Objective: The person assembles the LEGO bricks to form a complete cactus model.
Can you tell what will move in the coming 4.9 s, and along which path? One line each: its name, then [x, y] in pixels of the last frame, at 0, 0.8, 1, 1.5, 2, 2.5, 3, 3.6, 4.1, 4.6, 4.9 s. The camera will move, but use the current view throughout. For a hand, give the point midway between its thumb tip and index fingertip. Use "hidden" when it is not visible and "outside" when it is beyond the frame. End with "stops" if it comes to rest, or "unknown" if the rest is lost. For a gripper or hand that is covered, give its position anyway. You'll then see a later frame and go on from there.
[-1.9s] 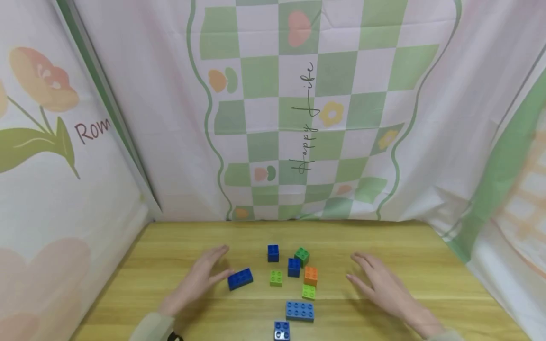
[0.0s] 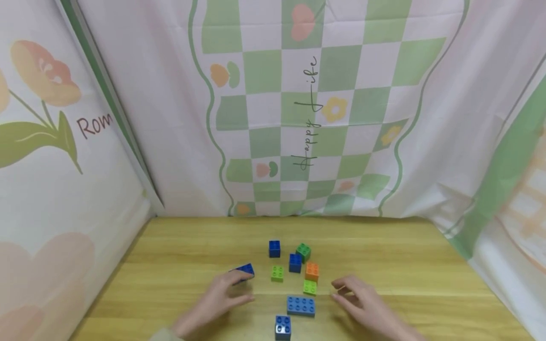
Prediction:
left hand: [265, 288] [276, 304] [279, 308] [285, 317] [289, 323] [292, 325] [293, 326] [293, 326] [293, 323] stops
right hand: [343, 291] [333, 299] [331, 300] [326, 303] [323, 306] [320, 308] [319, 309] [319, 309] [321, 308] [322, 305] [322, 301]

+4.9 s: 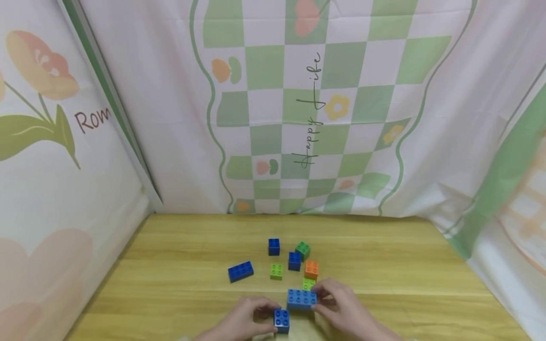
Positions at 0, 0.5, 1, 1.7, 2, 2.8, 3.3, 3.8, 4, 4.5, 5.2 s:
light blue long brick: [302, 299] [298, 301] [296, 303] [293, 306] stops
right hand: [321, 300] [318, 303] [316, 304] [313, 309] [312, 309] [311, 310] [307, 310] [303, 308] stops

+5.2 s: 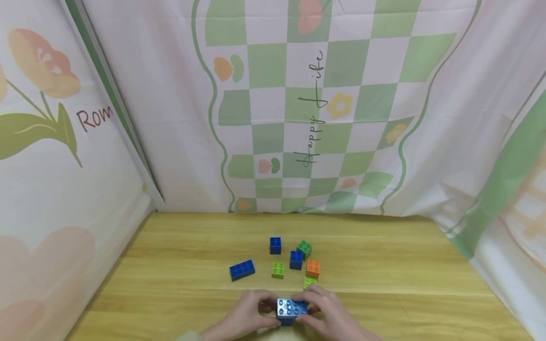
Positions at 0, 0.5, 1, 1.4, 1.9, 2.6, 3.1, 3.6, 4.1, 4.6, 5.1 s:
left hand: [294, 315] [294, 315] [294, 314] [294, 315] [294, 315] [294, 316] [294, 315] [294, 315] [294, 314] [290, 307] [288, 279]

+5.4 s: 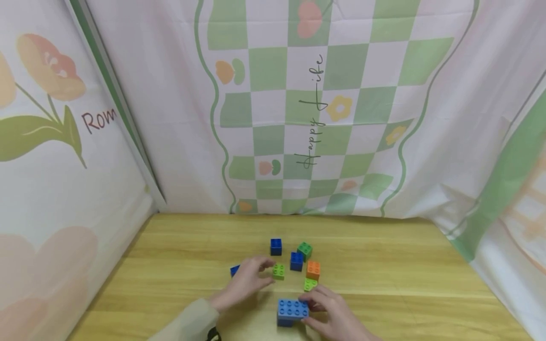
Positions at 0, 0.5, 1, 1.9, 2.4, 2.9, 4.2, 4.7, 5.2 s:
lime green square brick: [278, 271] [278, 271] [278, 271] [278, 271] [278, 271] [276, 275] [282, 287] [284, 295] [284, 299]
left hand: [287, 273] [289, 273] [290, 269] [290, 270] [289, 271] [287, 276] [293, 288] [294, 296] [295, 300]

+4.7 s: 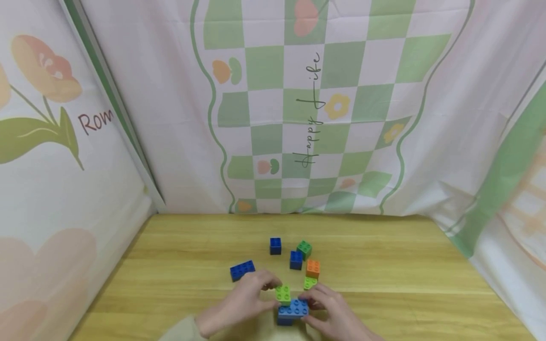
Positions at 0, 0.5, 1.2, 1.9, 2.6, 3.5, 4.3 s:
left hand: [294, 295] [295, 299] [296, 303] stops

